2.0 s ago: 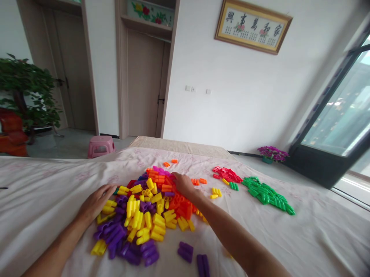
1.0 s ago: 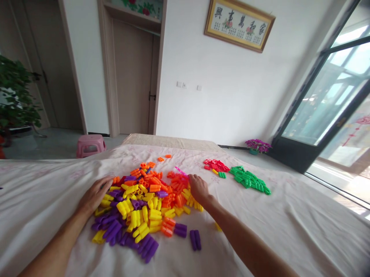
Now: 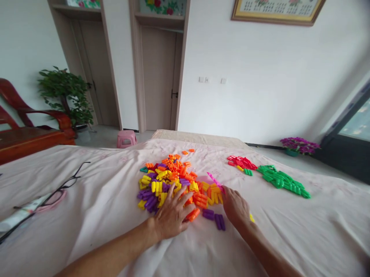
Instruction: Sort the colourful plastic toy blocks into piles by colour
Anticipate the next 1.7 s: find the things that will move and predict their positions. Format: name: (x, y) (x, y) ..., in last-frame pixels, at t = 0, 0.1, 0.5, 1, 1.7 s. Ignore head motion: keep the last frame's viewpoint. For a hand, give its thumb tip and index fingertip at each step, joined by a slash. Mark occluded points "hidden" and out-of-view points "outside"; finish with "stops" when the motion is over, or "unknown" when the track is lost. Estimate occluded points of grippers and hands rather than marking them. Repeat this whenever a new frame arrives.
pink paw-shaped plastic scoop: (214, 182) (208, 181) (182, 175) (230, 176) (189, 185)
pile of mixed-colour toy blocks: (172, 186) (172, 186) (164, 186) (161, 191) (161, 192)
left hand: (192, 223)/(196, 210) (189, 220)/(192, 208) (161, 212)/(167, 205) (119, 184)/(122, 179) (129, 171)/(125, 168)
right hand: (225, 193)/(221, 190) (218, 192)/(215, 189) (190, 190)/(186, 188) (240, 183)/(238, 180) (197, 197)/(193, 193)

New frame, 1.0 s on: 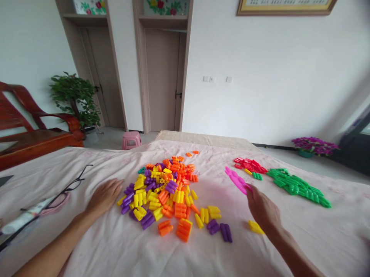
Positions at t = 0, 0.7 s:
pink paw-shaped plastic scoop: (237, 181) (192, 190)
left hand: (121, 187)/(125, 181) (131, 174)/(128, 170)
right hand: (249, 189)/(247, 186) (201, 203)/(196, 198)

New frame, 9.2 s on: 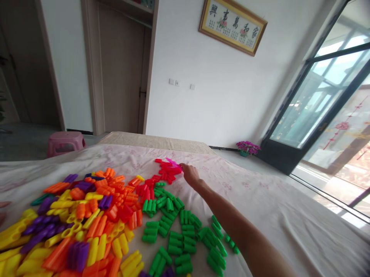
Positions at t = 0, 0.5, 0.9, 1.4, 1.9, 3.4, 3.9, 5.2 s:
pink paw-shaped plastic scoop: (175, 165) (174, 169) (248, 218) (187, 217) (145, 207) (131, 180) (149, 161) (163, 196)
pile of mixed-colour toy blocks: (78, 223) (78, 223) (78, 223) (71, 237) (73, 225) (80, 234) (92, 222) (97, 230)
bunch of green toy blocks: (182, 231) (182, 231) (182, 231) (165, 221) (137, 199) (105, 214) stops
bunch of red toy blocks: (162, 175) (135, 192) (135, 192) (135, 192) (135, 192) hidden (140, 174) (127, 200)
right hand: (185, 169)/(180, 167) (189, 178)/(184, 172) (263, 237)/(255, 227) (196, 245)/(190, 239) (146, 223)/(142, 228) (145, 187)/(143, 181) (159, 165)/(155, 162) (176, 200)/(172, 195)

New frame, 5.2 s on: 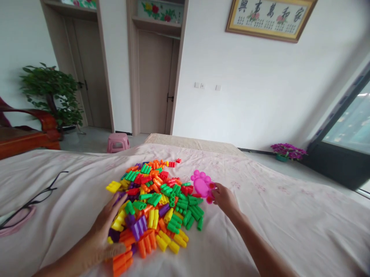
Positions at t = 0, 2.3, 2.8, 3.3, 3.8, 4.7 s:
pink paw-shaped plastic scoop: (202, 186) (163, 160) (158, 164) (190, 172) (162, 172) (202, 186)
pile of mixed-colour toy blocks: (151, 206) (142, 202) (140, 206) (146, 215) (147, 216) (143, 215)
left hand: (124, 240)/(123, 198) (141, 163)/(140, 166) (147, 162)/(148, 169) (99, 237)/(108, 192) (128, 207)/(129, 184) outside/(167, 260)
right hand: (214, 191)/(210, 187) (171, 162)/(168, 159) (171, 171)/(167, 168) (199, 176)/(197, 173) (170, 184)/(167, 182) (211, 193)/(209, 188)

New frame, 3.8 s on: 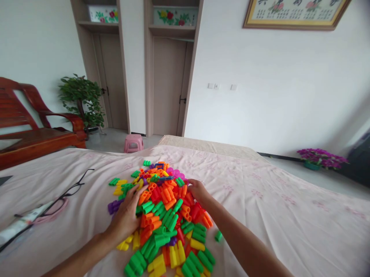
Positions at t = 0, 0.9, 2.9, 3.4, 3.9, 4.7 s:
pink paw-shaped plastic scoop: (177, 175) (219, 193) (195, 177) (202, 175) (200, 176) (205, 178)
pile of mixed-colour toy blocks: (164, 219) (160, 219) hidden (161, 206) (160, 209) (157, 217)
left hand: (145, 209)/(146, 185) outside/(187, 271) unknown
right hand: (186, 188)/(182, 185) (231, 202)/(228, 196) (204, 185)/(202, 180) (210, 184)/(209, 178) (210, 185)/(208, 179) (214, 187)/(212, 183)

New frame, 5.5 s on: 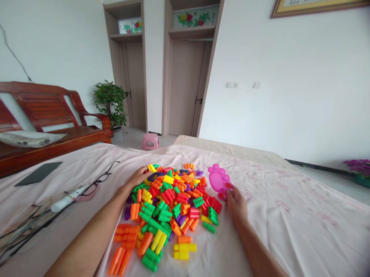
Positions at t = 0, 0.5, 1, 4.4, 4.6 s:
pink paw-shaped plastic scoop: (219, 180) (222, 178) (233, 177) (229, 180) (214, 179)
pile of mixed-colour toy blocks: (166, 209) (178, 215) (192, 222) (194, 217) (196, 221)
right hand: (227, 190)/(225, 186) (231, 190)/(228, 185) (241, 190)/(237, 187) (242, 196)/(235, 182) (230, 193)/(222, 181)

